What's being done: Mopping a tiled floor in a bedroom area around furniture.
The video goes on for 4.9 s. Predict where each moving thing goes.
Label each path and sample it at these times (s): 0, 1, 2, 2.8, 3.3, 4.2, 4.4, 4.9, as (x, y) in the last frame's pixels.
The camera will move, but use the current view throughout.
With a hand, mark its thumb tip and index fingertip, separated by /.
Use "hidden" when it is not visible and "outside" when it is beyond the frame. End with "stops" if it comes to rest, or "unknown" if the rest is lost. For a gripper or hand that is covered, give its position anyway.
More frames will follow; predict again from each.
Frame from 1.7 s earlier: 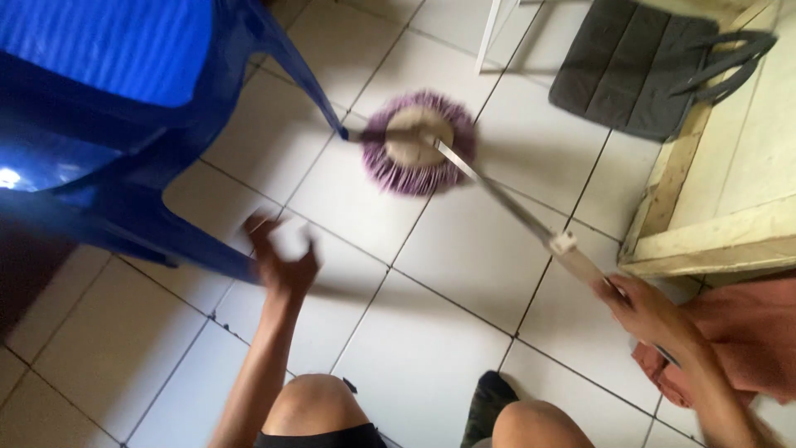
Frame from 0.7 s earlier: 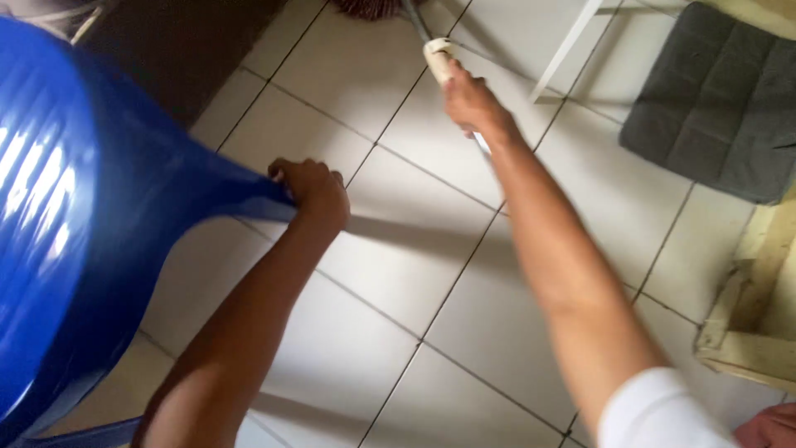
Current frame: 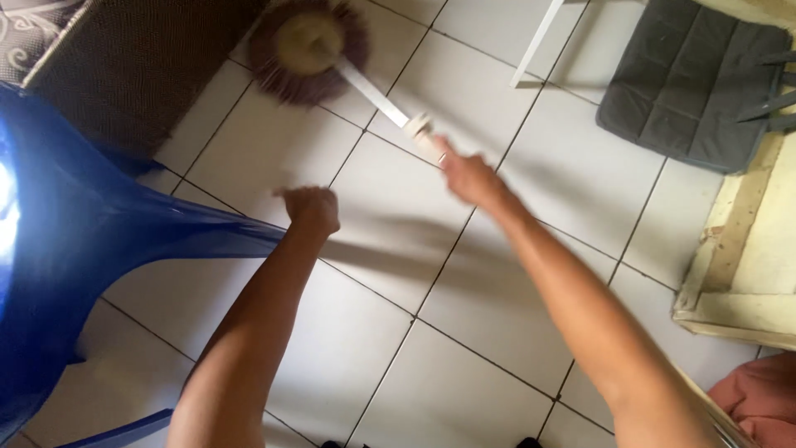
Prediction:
spin mop with purple head: (404, 119) (521, 128) (381, 163) (402, 61) (507, 156) (493, 110) (483, 79) (497, 168)
left hand: (323, 217)/(312, 198) (363, 182)/(359, 164) (338, 206)/(334, 187) (319, 193)/(325, 149) (371, 185)/(365, 138) (383, 192)/(376, 148) (388, 198)/(381, 155) (368, 205)/(360, 167)
right hand: (444, 164)/(439, 135) (537, 194)/(551, 161) (417, 212)/(415, 177) (409, 91)/(425, 101) (521, 199)/(537, 204) (504, 173)/(491, 109) (491, 129)/(491, 72) (496, 215)/(510, 168)

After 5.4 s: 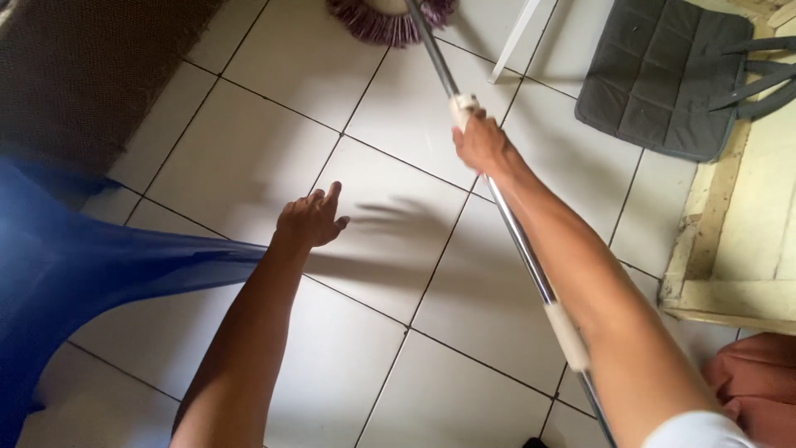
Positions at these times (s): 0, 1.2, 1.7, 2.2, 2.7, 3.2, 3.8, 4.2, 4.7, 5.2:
spin mop with purple head: (463, 107) (345, 212) (476, 133) (437, 230) (523, 169) (524, 212) (468, 198) (433, 183) (512, 207) (544, 270)
blue plastic chair: (62, 274) outside outside outside outside (44, 269) outside outside (97, 205) (177, 92)
left hand: (347, 221)/(334, 183) (263, 283)/(252, 255) (277, 260)/(273, 231) (268, 272)/(262, 254) (231, 256)/(234, 233) (284, 196)/(287, 198) (238, 379)/(242, 396) (157, 397)/(104, 418) (229, 324)/(179, 338) (258, 189)/(213, 179)
right hand: (456, 127)/(480, 121) (392, 235)/(378, 207) (490, 172)/(494, 153) (494, 271)/(479, 237) (535, 219)/(536, 202) (550, 271)/(556, 244) (459, 228)/(487, 227) (428, 214)/(456, 218) (505, 240)/(527, 230) (539, 304)/(573, 283)

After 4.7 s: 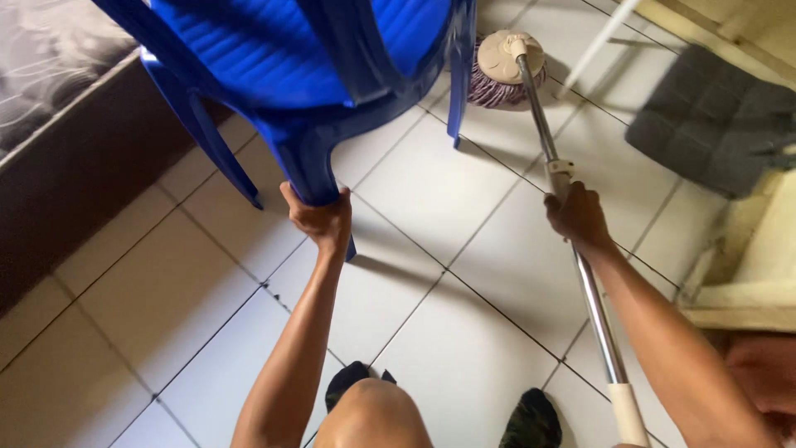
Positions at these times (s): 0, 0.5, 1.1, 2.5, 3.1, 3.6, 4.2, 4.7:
spin mop with purple head: (558, 174) (574, 240) (556, 220) (662, 169) (388, 140) outside hidden hidden
blue plastic chair: (317, 62) (361, 27) (398, 55) outside stops
left hand: (338, 189)/(308, 183) (377, 111)/(354, 93) (423, 62)/(378, 30) (451, 240)/(392, 209) outside unknown
right hand: (547, 197)/(567, 198) (564, 265)/(596, 257) (550, 248)/(577, 234) (689, 185)/(698, 196) (388, 159)/(406, 153) unknown

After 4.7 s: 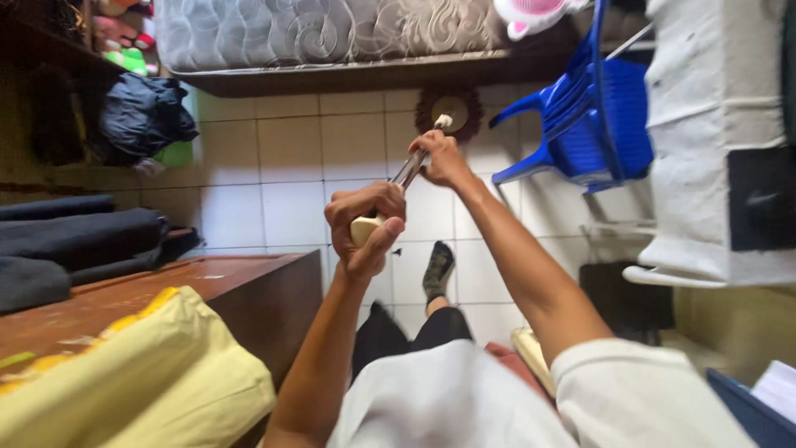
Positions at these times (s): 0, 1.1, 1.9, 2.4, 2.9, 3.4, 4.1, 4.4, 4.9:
spin mop with purple head: (417, 159) (302, 55) (352, 155) (422, 230) (412, 304) (385, 345) (545, 380) (530, 406) (638, 437)
left hand: (398, 226)/(394, 234) (240, 19)/(264, 33) (295, 165)/(313, 178) (392, 329)/(402, 312) outside/(361, 432) outside outside outside outside
right hand: (414, 169)/(412, 152) (315, 97)/(323, 108) (340, 173)/(350, 172) (398, 214)/(405, 221) (403, 258)/(414, 268) (367, 293)/(359, 299) (504, 309)/(518, 317) (473, 337)/(483, 340) (556, 356)/(570, 354)

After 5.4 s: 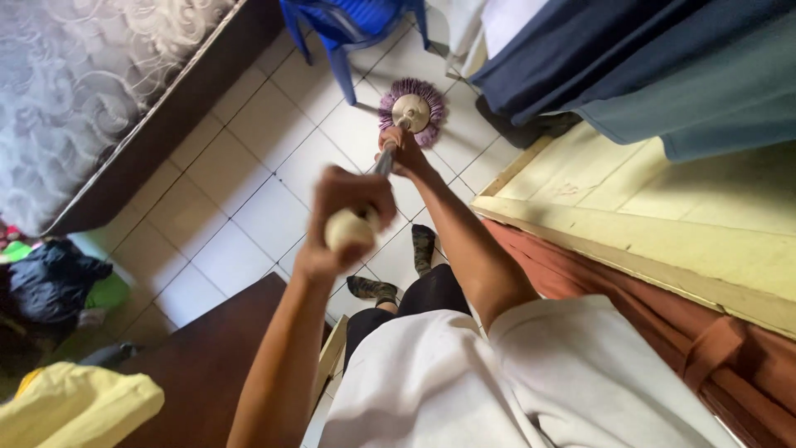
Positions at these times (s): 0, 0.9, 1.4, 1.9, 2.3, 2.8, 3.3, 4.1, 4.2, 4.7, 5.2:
spin mop with purple head: (387, 156) (311, 289) (243, 368) (367, 292) (278, 380) (251, 407) (370, 310) outside (324, 420) (398, 350) outside
left hand: (367, 244)/(381, 225) outside/(253, 430) outside outside/(336, 438) outside outside outside outside outside outside outside
right hand: (373, 156)/(384, 148) (334, 253)/(336, 244) (279, 325)/(273, 316) (392, 253)/(391, 246) (315, 330)/(304, 318) (294, 351)/(286, 339) (394, 254)/(393, 247) (315, 398)/(292, 384) (335, 359)/(326, 345) (394, 289)/(395, 282) (334, 439)/(338, 443)

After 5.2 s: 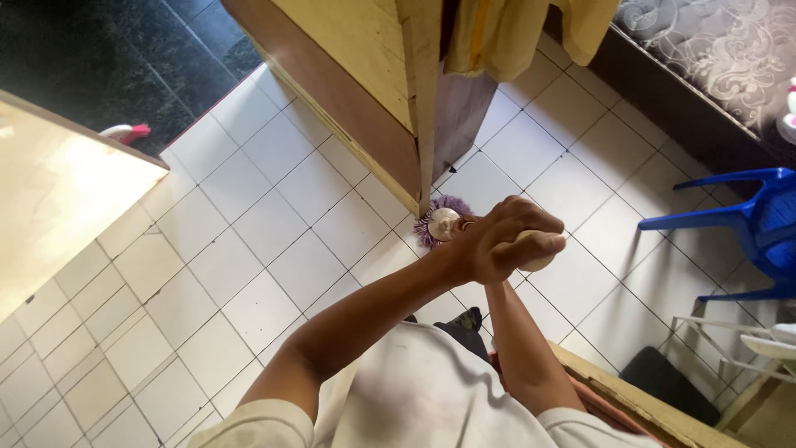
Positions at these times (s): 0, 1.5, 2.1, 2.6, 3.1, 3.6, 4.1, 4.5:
spin mop with purple head: (463, 229) (481, 241) (591, 299) (528, 227) (518, 249) (498, 298) (404, 238) (422, 334)
left hand: (554, 254)/(561, 241) (523, 317)/(501, 318) (607, 266)/(624, 289) (605, 185)/(568, 228) (580, 240)/(547, 272) (534, 291)/(510, 315) (366, 233)/(363, 256) (357, 353)/(364, 361)
right hand: (478, 221)/(460, 223) (453, 213)/(451, 218) (561, 295)/(571, 297) (490, 228)/(505, 225) (475, 235)/(487, 239) (485, 285)/(484, 288) (401, 235)/(405, 227) (436, 315)/(442, 320)

